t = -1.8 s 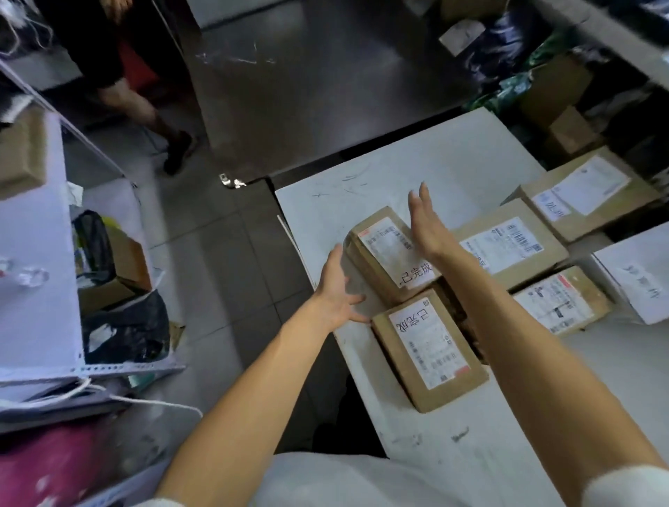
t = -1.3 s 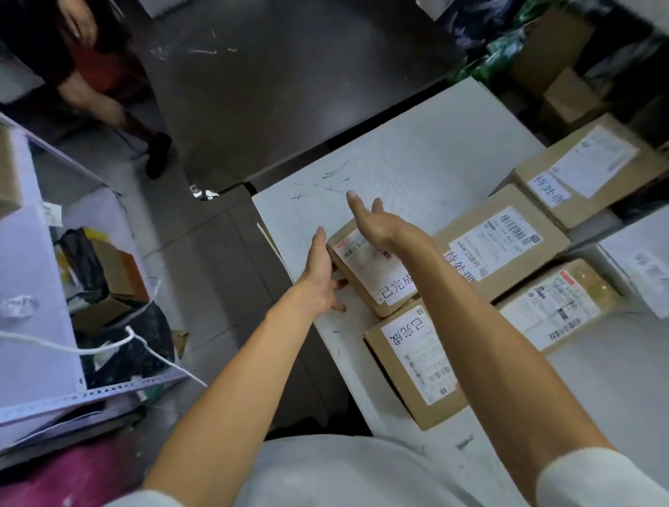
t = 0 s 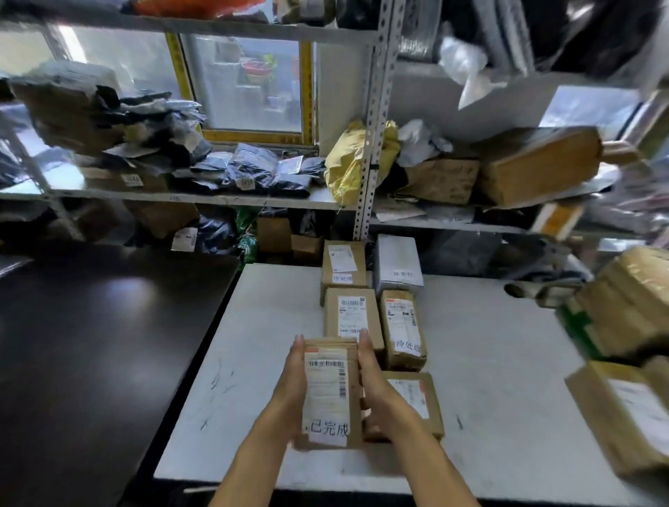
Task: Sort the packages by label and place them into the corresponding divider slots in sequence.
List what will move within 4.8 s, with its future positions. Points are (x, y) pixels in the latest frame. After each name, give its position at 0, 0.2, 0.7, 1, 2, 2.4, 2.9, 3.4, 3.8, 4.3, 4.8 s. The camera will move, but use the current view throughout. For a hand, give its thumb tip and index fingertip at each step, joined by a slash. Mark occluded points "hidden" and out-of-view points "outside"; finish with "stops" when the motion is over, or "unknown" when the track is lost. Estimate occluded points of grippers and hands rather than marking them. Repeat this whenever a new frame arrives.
small worn cardboard box labeled 已完成: (330, 393) (400, 391) (667, 503) outside outside outside outside outside outside outside outside
left hand: (298, 334)/(338, 360) (373, 330)/(413, 350) (667, 415)/outside outside outside outside outside outside outside outside outside
right hand: (366, 335)/(331, 361) (458, 341)/(410, 355) outside outside outside outside outside unknown

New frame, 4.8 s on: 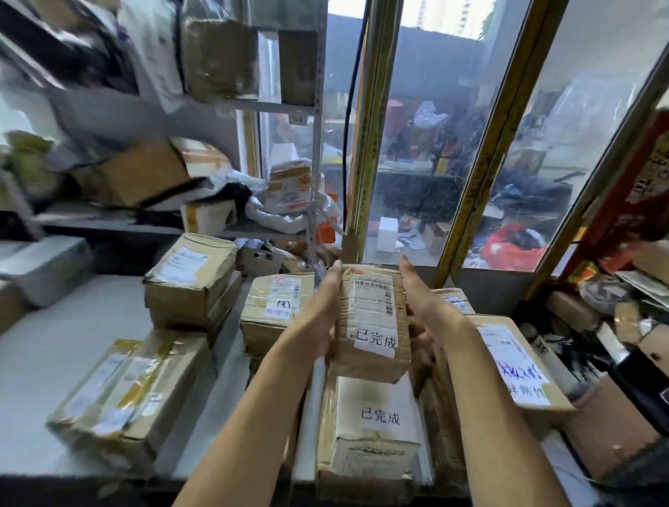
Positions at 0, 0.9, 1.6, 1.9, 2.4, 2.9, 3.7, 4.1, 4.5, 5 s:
left hand: (337, 265)/(361, 288) (306, 294)/(319, 304) outside outside outside outside outside outside outside outside
right hand: (398, 247)/(373, 283) (373, 253)/(397, 232) outside outside outside outside outside outside outside outside

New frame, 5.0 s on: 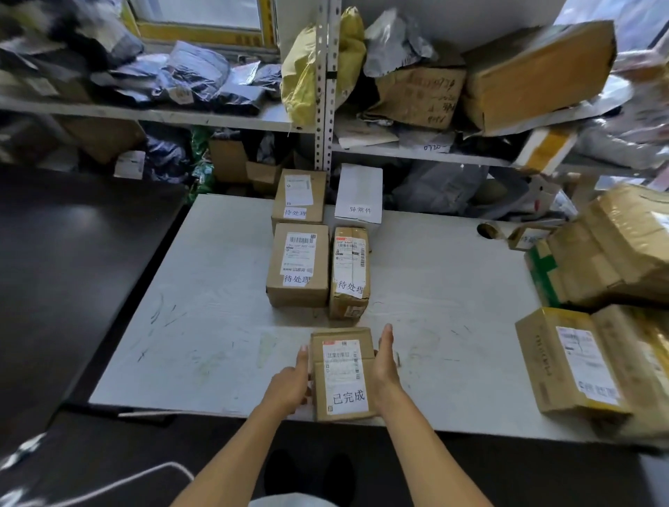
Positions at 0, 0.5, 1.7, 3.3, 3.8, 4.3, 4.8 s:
flat brown cardboard box labeled 已完成: (343, 374) (373, 368) outside outside outside outside outside
left hand: (304, 342)/(315, 375) (347, 310)/(366, 336) outside outside outside outside outside
right hand: (389, 326)/(356, 341) (423, 327)/(372, 340) outside outside unknown

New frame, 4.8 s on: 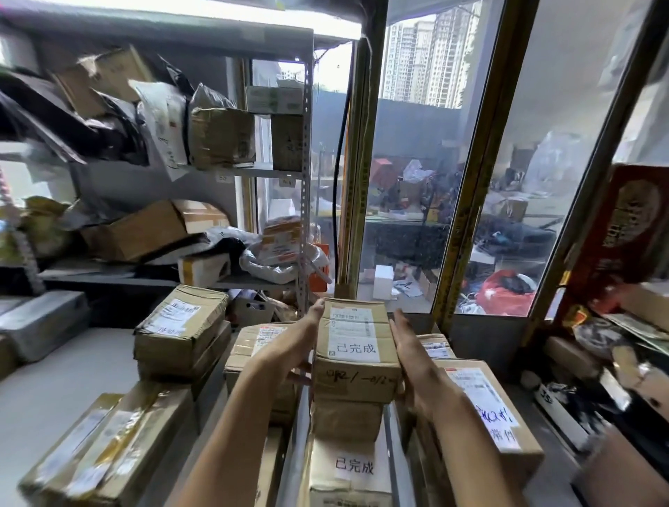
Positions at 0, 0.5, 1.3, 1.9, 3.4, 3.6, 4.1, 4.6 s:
left hand: (321, 296)/(342, 327) (315, 305)/(340, 325) (271, 298)/(276, 302) outside outside outside outside outside
right hand: (397, 306)/(362, 326) (396, 316)/(366, 330) (367, 297)/(390, 257) (19, 412)/(53, 343) outside outside outside outside

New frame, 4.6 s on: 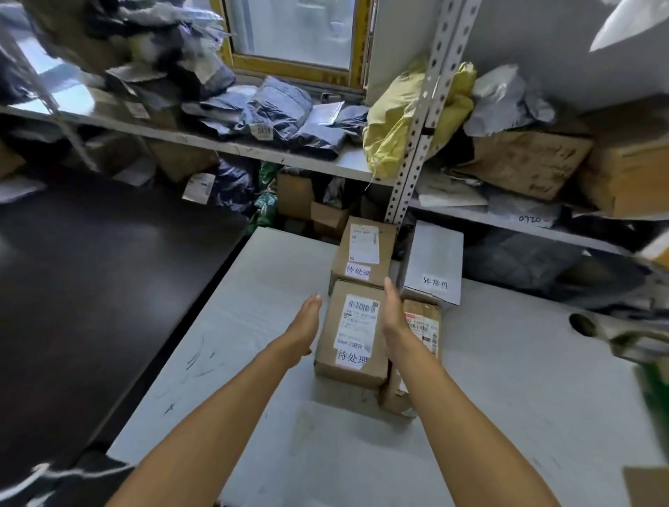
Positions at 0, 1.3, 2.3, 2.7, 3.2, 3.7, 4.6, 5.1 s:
wide brown cardboard box labeled 待处理: (354, 330) (318, 356) (370, 362) (445, 468) outside outside outside outside
left hand: (318, 292)/(315, 295) (290, 299)/(310, 325) (341, 314)/(373, 353) (449, 476)/outside outside outside outside outside
right hand: (377, 271)/(381, 289) (345, 306)/(335, 328) (458, 337)/(386, 343) (608, 488)/outside outside outside outside outside

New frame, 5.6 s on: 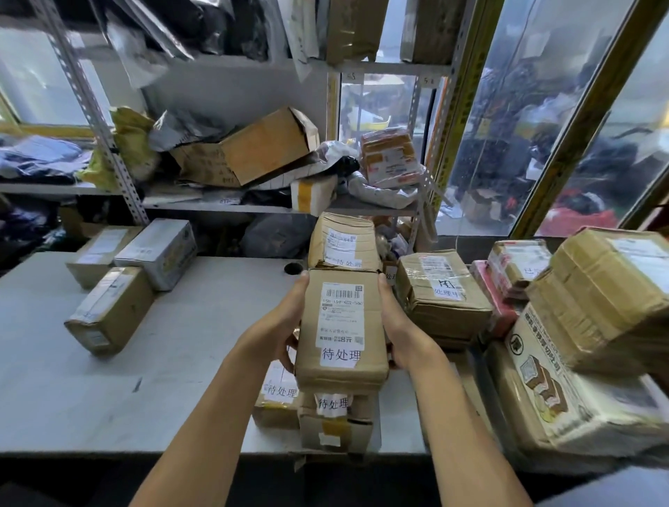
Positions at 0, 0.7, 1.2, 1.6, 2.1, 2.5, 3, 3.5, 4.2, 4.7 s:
wide brown cardboard box labeled 待处理: (342, 329) (343, 342) (340, 342) (360, 337) (360, 337) (360, 337) hidden hidden hidden hidden
narrow taped cardboard box labeled 待处理: (110, 307) (110, 307) (110, 307) (110, 307) (110, 307) (110, 307) (110, 307) (110, 307) (108, 300) (89, 296)
left hand: (303, 268)/(324, 302) (319, 290)/(325, 321) (306, 300)/(314, 319) (194, 326)/(169, 310) outside outside outside (36, 263)/(40, 258) (84, 270)/(113, 284) (65, 261)/(100, 273)
right hand: (382, 275)/(350, 290) (384, 296)/(350, 321) (359, 296)/(382, 295) (233, 308)/(262, 267) (54, 361)/(106, 313) outside/(44, 317) (42, 298)/(92, 275) (110, 271)/(144, 269) (124, 263)/(106, 286) (118, 260)/(92, 284)

